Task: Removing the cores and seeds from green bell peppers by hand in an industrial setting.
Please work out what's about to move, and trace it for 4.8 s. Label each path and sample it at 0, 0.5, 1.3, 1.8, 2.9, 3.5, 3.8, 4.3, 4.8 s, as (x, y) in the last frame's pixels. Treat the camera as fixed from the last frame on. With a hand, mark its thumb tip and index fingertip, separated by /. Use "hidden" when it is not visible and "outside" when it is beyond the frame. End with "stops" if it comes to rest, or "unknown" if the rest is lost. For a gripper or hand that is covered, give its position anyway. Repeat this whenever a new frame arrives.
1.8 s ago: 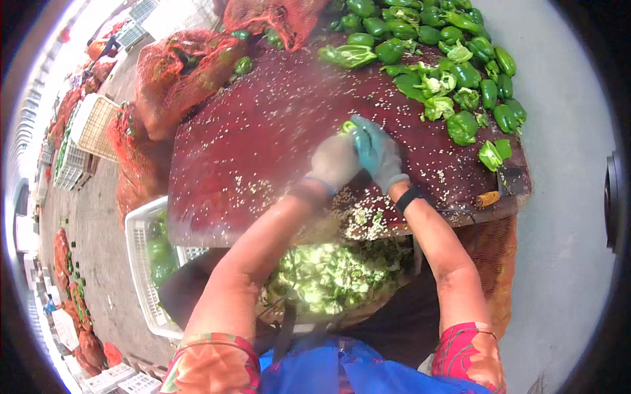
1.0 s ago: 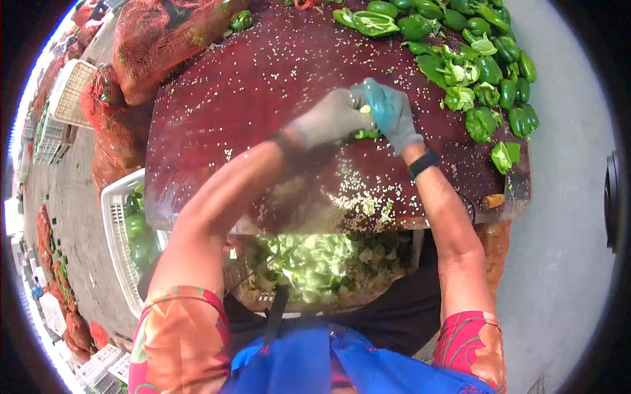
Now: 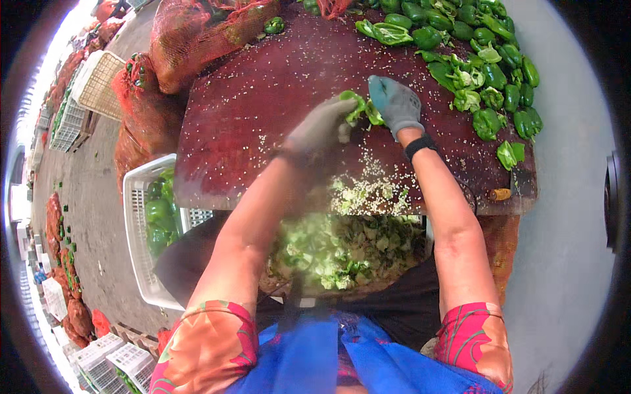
green bell pepper: (361, 108) (385, 111) (372, 111) (269, 140) hidden hidden hidden hidden hidden
pepper stem end with core: hidden (309, 105) (305, 104) hidden (338, 113) (357, 171) (348, 174) (356, 194) (356, 192)
left hand: (353, 109)/(360, 109) (320, 108)/(303, 100) (356, 121)/(348, 113) (245, 159)/(262, 160) (333, 118)/(332, 112) (350, 192)/(347, 180) (341, 190)/(341, 190) (339, 189)/(343, 185) (295, 202)/(314, 205)
right hand: (370, 79)/(376, 88) (395, 110)/(398, 95) (385, 125)/(389, 104) (383, 132)/(361, 122) (379, 115)/(365, 122) (371, 167)/(363, 152) (365, 178)/(362, 159) (354, 204)/(356, 174) (358, 195)/(354, 179)

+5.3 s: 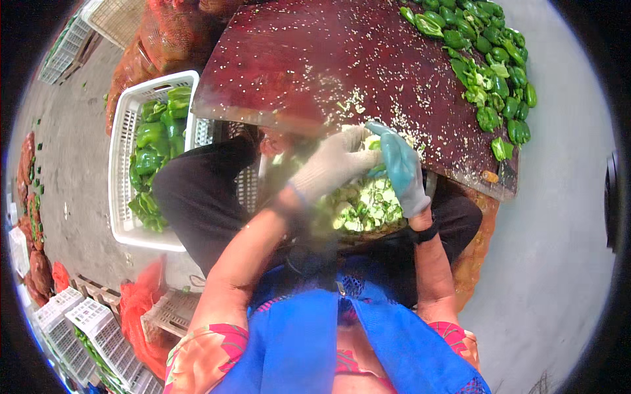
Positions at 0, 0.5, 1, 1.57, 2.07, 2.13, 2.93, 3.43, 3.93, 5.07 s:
pepper stem end with core: (374, 145) (372, 150) (408, 158) (398, 161) hidden hidden hidden hidden hidden hidden
left hand: (383, 156)/(374, 149) (381, 161)/(380, 149) (359, 168)/(352, 153) (391, 163)/(393, 167) (145, 181)/(144, 179) (149, 158)/(148, 156) (149, 129)/(151, 125) (154, 148)/(139, 144) (189, 212)/(184, 204) (154, 133)/(143, 131)
right hand: (387, 137)/(374, 124) (381, 156)/(370, 137) (420, 139)/(396, 117) (423, 145)/(390, 133) (436, 143)/(421, 132) (436, 139)/(419, 130) (413, 136)/(398, 127) (421, 127)/(400, 120) (419, 138)/(409, 137) (424, 134)/(414, 127)

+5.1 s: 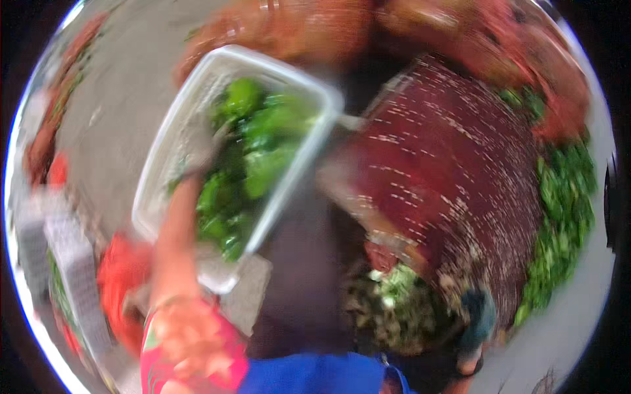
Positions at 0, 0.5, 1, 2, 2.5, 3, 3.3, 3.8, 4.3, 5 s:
cut green bell pepper: hidden (538, 275) (538, 275) (523, 270) (510, 298) (507, 283) (517, 271) (525, 294) (514, 290) (528, 310)
left hand: (229, 122)/(215, 110) (220, 208)/(211, 191) (470, 122)/(459, 132) (523, 276)/(520, 268) (518, 311)/(518, 301) (507, 293)/(518, 280) (512, 255)/(519, 231) (515, 312)/(523, 294) (506, 309)/(512, 299) (503, 285)/(509, 273)
right hand: (487, 302)/(483, 287) (477, 332)/(470, 318) (527, 301)/(528, 291) (528, 278)/(523, 263) (515, 290)/(512, 272) (511, 279)/(507, 262) (530, 280)/(521, 256) (531, 301)/(537, 275) (514, 286)/(518, 267) (534, 315)/(542, 295)

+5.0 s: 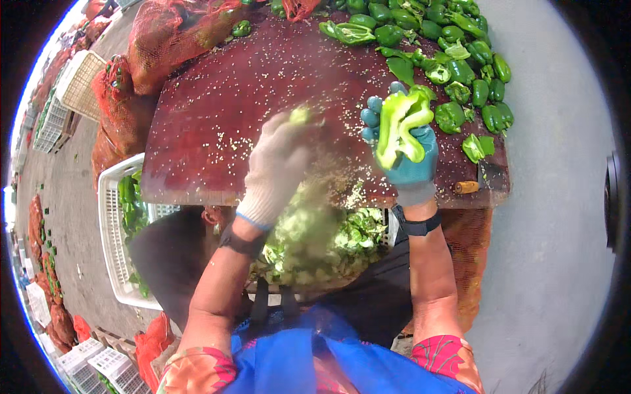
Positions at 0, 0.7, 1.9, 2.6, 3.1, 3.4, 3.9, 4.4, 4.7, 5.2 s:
cut green bell pepper: (402, 126) (319, 100) hidden hidden hidden hidden hidden hidden hidden hidden
green bell pepper with white core: (424, 94) (424, 94) (370, 110) (353, 159) (334, 158) (332, 155) (344, 142) (349, 155) (355, 143) (364, 135)
left hand: (299, 140)/(298, 124) (315, 107)/(317, 99) (263, 120)/(262, 109) (362, 156)/(358, 138) (318, 152)/(341, 147) (310, 135)/(345, 143) (348, 137)/(332, 125) (363, 161)/(345, 145) (360, 151)/(347, 142) (344, 130)/(340, 116)
right hand: (423, 120)/(394, 94) (396, 109)/(383, 97) (383, 99)/(371, 84) (360, 135)/(341, 124) (387, 115)/(367, 111) (371, 112)/(365, 108) (356, 123)/(344, 120) (354, 125)/(340, 122) (360, 120)/(349, 121) (381, 108)/(359, 108)

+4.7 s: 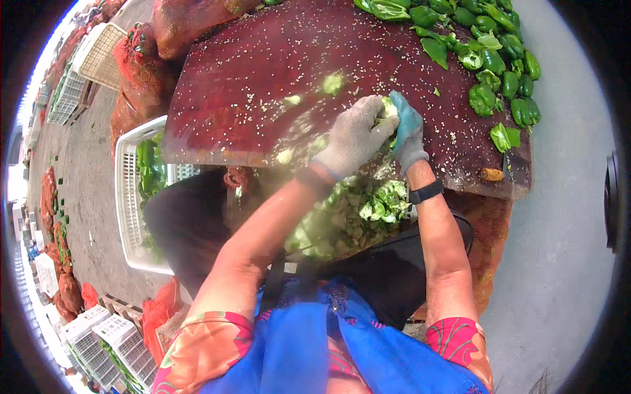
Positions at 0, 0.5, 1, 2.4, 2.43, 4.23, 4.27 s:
green bell pepper with white core: (387, 116) (397, 108) (385, 117) (388, 120) (386, 119) (383, 110) (383, 109)
left hand: (394, 124)/(380, 114) (380, 100)/(376, 87) (393, 127)/(384, 105) (384, 131)/(380, 116) (383, 129)/(380, 116) (340, 95)/(338, 93) (336, 93)/(334, 90)
right hand: (393, 95)/(382, 96) (415, 85)/(393, 83) (408, 83)/(392, 71) (420, 92)/(404, 93) (421, 93)/(406, 93) (387, 106)/(382, 103) (390, 107)/(385, 103)

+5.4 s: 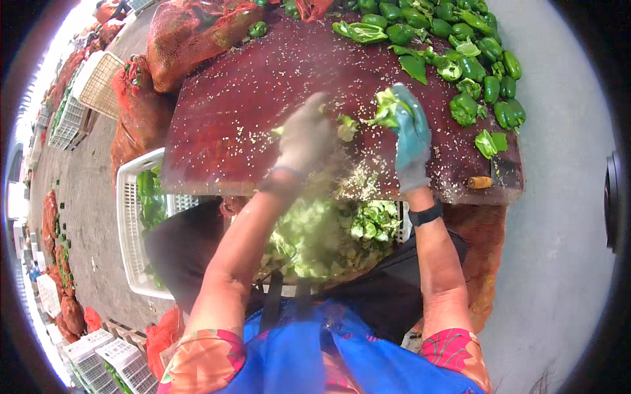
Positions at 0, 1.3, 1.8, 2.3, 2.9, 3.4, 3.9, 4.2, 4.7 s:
green bell pepper with white core: (390, 108) (237, 97) hidden hidden hidden hidden hidden hidden hidden
pepper piece with stem: hidden (350, 128) (350, 128) (348, 118) (353, 131) (344, 147) (282, 152) (235, 164) hidden
left hand: (328, 122)/(328, 98) (246, 103)/(249, 92) (220, 139)/(222, 128) (357, 134)/(346, 123) (345, 126)/(349, 121) (340, 145)/(346, 139) (281, 152)/(293, 141) (234, 168)/(241, 161) (256, 143)/(252, 123)
right hand: (400, 110)/(397, 88) (407, 102)/(378, 93) (407, 110)/(395, 105) (381, 116)/(373, 123) (360, 139)/(347, 116) (357, 144)/(341, 121) (358, 146)/(335, 136) (326, 176)/(317, 177) (367, 125)/(352, 122)

